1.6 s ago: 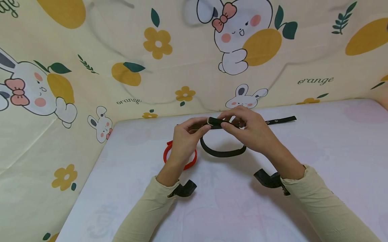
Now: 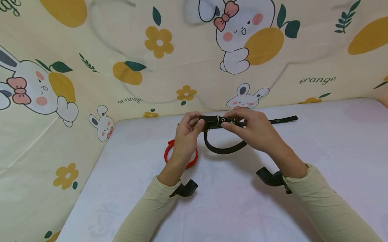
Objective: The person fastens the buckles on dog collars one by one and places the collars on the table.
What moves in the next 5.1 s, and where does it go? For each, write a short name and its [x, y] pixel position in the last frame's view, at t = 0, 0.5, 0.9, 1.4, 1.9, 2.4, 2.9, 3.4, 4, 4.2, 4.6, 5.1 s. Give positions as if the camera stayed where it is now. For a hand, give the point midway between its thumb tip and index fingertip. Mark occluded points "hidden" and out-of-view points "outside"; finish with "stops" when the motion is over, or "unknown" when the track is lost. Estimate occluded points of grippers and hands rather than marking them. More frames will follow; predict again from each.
black dog collar: [226, 135] [226, 137] [226, 138] [228, 137] [226, 136] [225, 134] [222, 133] [221, 134] [219, 132] [220, 132] [218, 126] [214, 130]
left hand: [207, 118] [218, 124] [216, 124] [214, 123] [209, 119] [214, 120] [216, 122] [215, 122] [211, 119] [212, 118] [207, 117] [215, 122]
right hand: [226, 123] [224, 126] [224, 127] [227, 124] [228, 123] [230, 119] [230, 119] [228, 120] [229, 122] [232, 118] [235, 116] [227, 118]

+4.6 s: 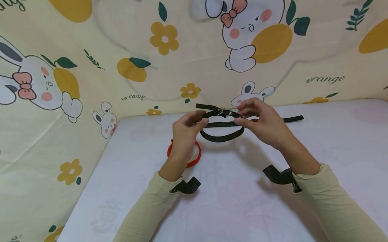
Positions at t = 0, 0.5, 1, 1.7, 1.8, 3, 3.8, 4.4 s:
black dog collar: [222, 125] [219, 129] [220, 131] [217, 132] [217, 131] [222, 122] [223, 136] [223, 149]
left hand: [211, 115] [219, 120] [221, 123] [221, 122] [221, 120] [209, 110] [211, 135] [213, 147]
right hand: [240, 115] [232, 116] [231, 118] [229, 125] [228, 123] [239, 118] [238, 134] [235, 148]

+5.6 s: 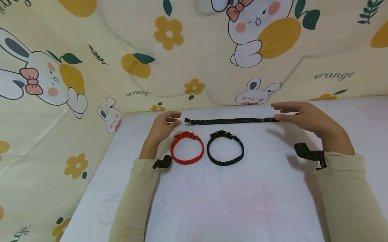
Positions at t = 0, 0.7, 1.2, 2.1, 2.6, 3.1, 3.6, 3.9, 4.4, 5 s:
black dog collar: [246, 120] [248, 121] [248, 120] [240, 122] [225, 135] [228, 131] [229, 128] [230, 128] [231, 129] [229, 123]
left hand: [185, 118] [189, 122] [191, 126] [190, 112] [195, 113] [205, 110] [213, 113] [212, 112] [218, 116] [213, 110]
right hand: [276, 112] [309, 112] [296, 116] [283, 95] [251, 107] [239, 113] [235, 119] [235, 119] [232, 121] [235, 118]

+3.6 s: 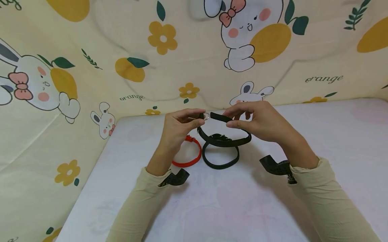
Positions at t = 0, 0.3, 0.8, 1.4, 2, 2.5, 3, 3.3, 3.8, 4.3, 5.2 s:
left hand: [207, 116] [207, 115] [213, 119] [208, 114] [213, 118] [216, 119] [213, 118] [214, 117] stops
right hand: [229, 122] [230, 123] [227, 125] [230, 121] [229, 119] [224, 121] [229, 119] [227, 117] [221, 114] [221, 117] [219, 120]

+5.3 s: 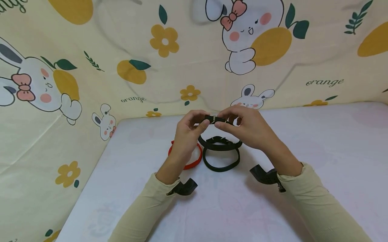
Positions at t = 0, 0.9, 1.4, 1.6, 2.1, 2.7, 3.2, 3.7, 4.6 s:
black dog collar: [221, 133] [225, 132] [226, 133] [227, 133] [226, 131] [225, 125] [220, 125] stops
left hand: [212, 118] [211, 115] [213, 118] [212, 118] [206, 115] [201, 110] [214, 116] stops
right hand: [220, 122] [226, 120] [224, 121] [224, 120] [227, 120] [229, 114] [228, 110] stops

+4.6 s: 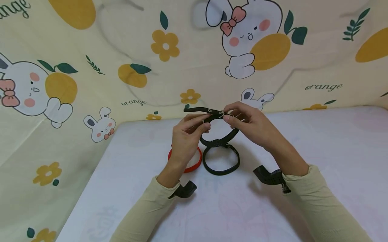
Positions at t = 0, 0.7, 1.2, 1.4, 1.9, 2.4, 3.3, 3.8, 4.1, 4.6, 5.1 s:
black dog collar: [219, 128] [218, 126] [218, 124] [217, 123] [217, 124] [215, 132] [213, 132] [208, 135] [208, 135] [210, 128] [218, 128]
left hand: [214, 120] [211, 117] [207, 117] [206, 116] [207, 117] [218, 124] [217, 125] [214, 124] [214, 125] [200, 113] [202, 113]
right hand: [227, 115] [228, 113] [232, 113] [233, 114] [233, 117] [223, 118] [226, 120] [223, 126] [220, 128] [226, 125] [232, 112]

